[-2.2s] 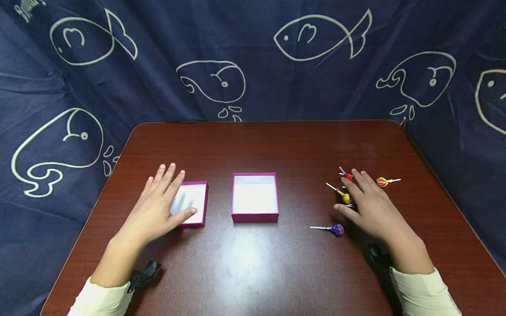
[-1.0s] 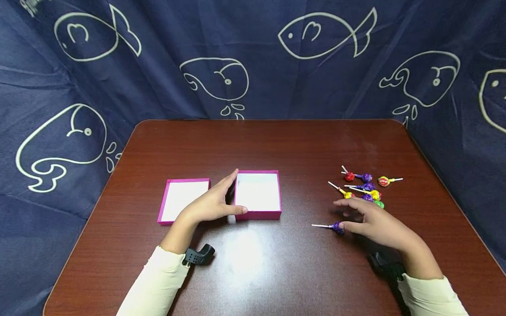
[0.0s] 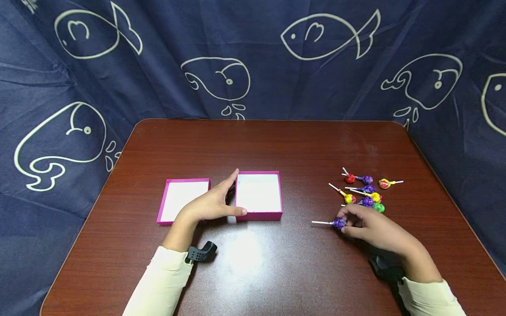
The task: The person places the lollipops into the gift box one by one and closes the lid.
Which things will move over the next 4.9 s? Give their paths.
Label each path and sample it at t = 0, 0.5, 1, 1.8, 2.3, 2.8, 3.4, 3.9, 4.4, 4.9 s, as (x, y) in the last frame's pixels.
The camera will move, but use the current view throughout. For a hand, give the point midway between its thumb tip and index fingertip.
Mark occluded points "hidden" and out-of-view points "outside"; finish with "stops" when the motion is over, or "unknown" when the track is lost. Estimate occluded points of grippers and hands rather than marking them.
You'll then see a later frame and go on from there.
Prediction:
purple lollipop: (338, 223) (334, 202) (324, 189) (295, 181) (274, 180) (255, 179) (245, 200) (243, 205) stops
right hand: (345, 226) (341, 204) (329, 189) (299, 180) (279, 182) (259, 182) (250, 202) (249, 207) stops

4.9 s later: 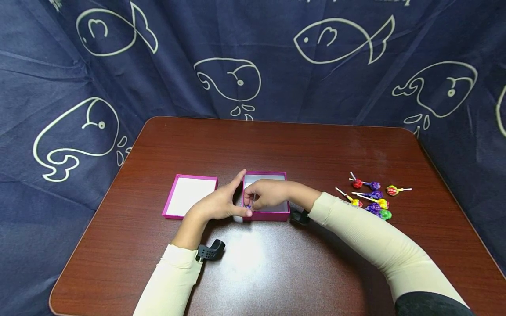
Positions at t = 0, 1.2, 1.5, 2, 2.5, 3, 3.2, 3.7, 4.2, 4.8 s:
right hand: (255, 209) (256, 209) (255, 209) (260, 197) (302, 177) (344, 180) (367, 177) (403, 200) (396, 213) (392, 216)

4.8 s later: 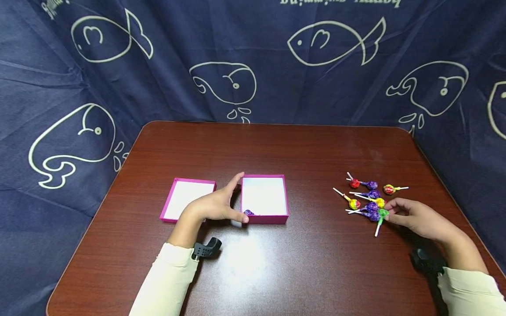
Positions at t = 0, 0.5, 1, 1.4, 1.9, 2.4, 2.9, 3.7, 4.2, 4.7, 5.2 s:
green lollipop: (383, 215) (383, 215) (384, 204) (376, 193) (362, 185) (336, 178) (306, 178) (270, 187) (257, 197) (256, 207) (256, 210)
right hand: (389, 215) (389, 215) (392, 204) (384, 193) (368, 184) (342, 178) (311, 178) (274, 188) (263, 198) (262, 206) (262, 209)

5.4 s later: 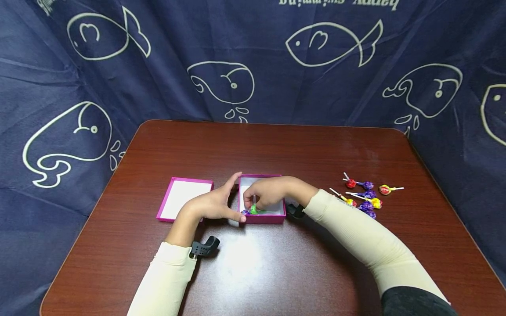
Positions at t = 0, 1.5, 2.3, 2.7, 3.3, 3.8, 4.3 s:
right hand: (260, 209) (298, 185) (339, 191) (355, 198) (369, 208) (377, 210) (376, 214)

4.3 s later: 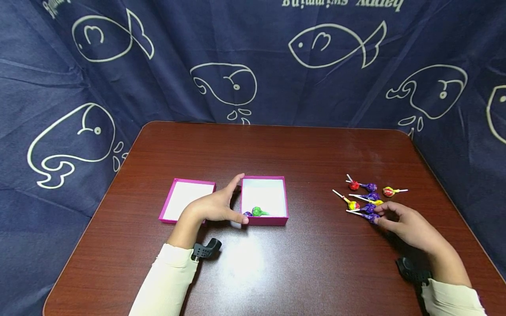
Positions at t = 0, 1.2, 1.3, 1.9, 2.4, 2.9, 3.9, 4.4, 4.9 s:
purple lollipop: (372, 218) (373, 217) (372, 215) (363, 205) (352, 193) (341, 187) (313, 180) (295, 180) (279, 182)
right hand: (380, 216) (382, 218) (381, 216) (370, 206) (358, 194) (346, 188) (315, 182) (300, 182) (283, 185)

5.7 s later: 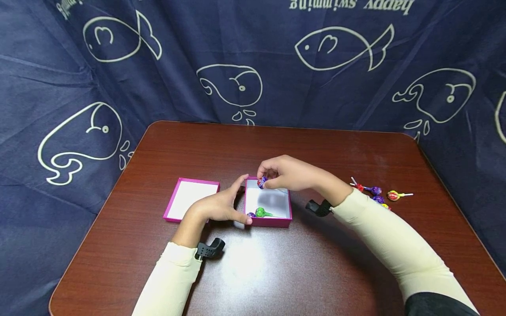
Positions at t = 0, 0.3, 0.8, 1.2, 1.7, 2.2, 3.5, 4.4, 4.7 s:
purple lollipop: (262, 183) (259, 187) (254, 201) (252, 202) (251, 204) stops
right hand: (267, 186) (264, 191) (260, 202) (256, 204) (256, 205) (257, 206) (265, 197) (340, 188) (362, 190)

